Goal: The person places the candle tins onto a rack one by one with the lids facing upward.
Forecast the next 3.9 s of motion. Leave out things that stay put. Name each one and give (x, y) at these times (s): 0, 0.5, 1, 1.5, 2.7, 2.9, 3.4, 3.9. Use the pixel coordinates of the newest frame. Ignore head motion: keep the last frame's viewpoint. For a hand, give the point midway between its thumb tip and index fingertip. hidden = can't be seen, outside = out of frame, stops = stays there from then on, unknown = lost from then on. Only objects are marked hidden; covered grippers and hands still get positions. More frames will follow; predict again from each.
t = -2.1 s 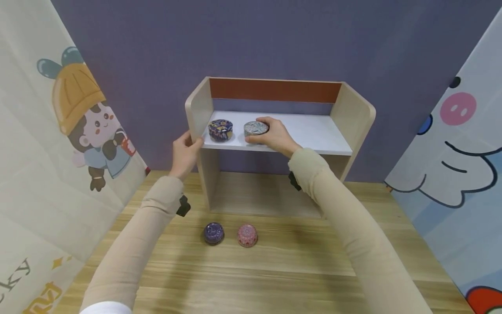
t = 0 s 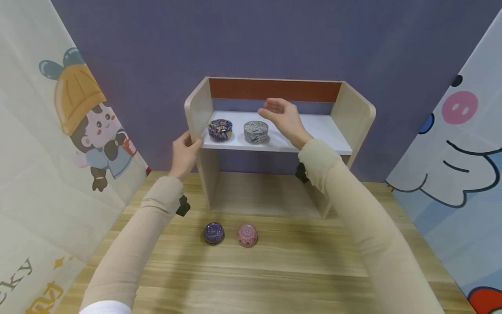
right hand: (264, 105) (268, 113) (263, 150) (264, 188) (255, 228) (251, 234) (242, 242) (243, 242)

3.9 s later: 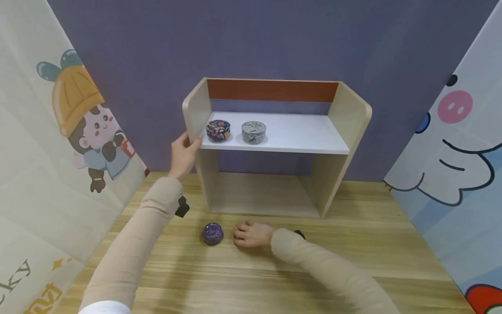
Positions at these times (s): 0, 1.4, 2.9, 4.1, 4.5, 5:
pink heart-patterned candle tin: hidden hidden (263, 215) (266, 206) (268, 203) (270, 202)
right hand: (241, 242) (245, 234) (259, 216) (265, 207) (266, 205) (269, 204)

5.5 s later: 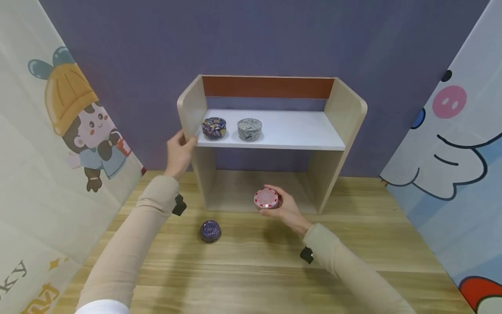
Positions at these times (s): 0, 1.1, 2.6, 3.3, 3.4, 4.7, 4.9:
pink heart-patterned candle tin: (267, 199) (269, 193) (282, 153) (288, 133) (287, 129) stops
right hand: (264, 200) (266, 196) (279, 152) (285, 130) (285, 127) (287, 122) (287, 123)

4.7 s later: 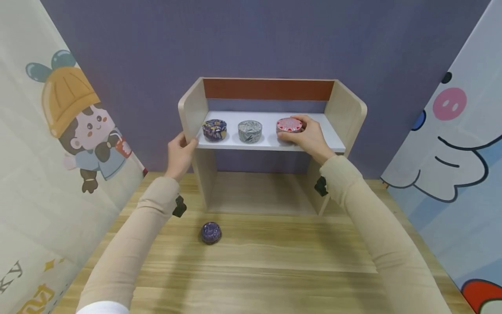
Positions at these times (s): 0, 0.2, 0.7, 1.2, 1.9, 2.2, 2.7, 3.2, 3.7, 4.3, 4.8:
right hand: (288, 124) (287, 125) (287, 126) (287, 127) (287, 127) (286, 128) (286, 128) (286, 127) (291, 120) (300, 108) (292, 105)

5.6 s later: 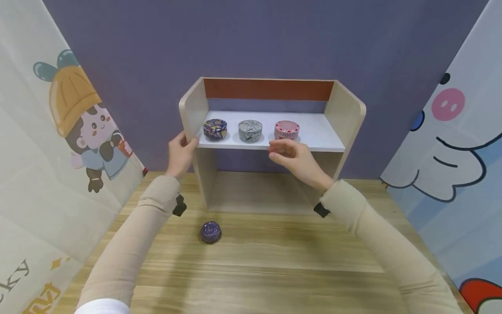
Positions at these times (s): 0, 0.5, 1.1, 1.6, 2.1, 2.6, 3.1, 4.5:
right hand: (272, 149) (253, 176) (237, 200) (225, 213) (215, 228) (204, 242) (204, 242) (206, 237)

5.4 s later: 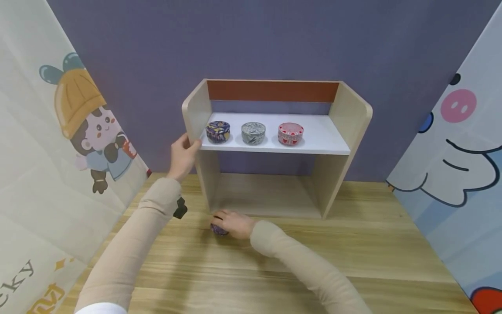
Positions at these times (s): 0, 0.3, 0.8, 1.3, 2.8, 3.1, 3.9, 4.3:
purple candle tin: (219, 229) (220, 227) (221, 222) (224, 216) (228, 209) (229, 209) (232, 211) (235, 209)
right hand: (218, 227) (219, 227) (220, 224) (219, 219) (225, 213) (226, 213) stops

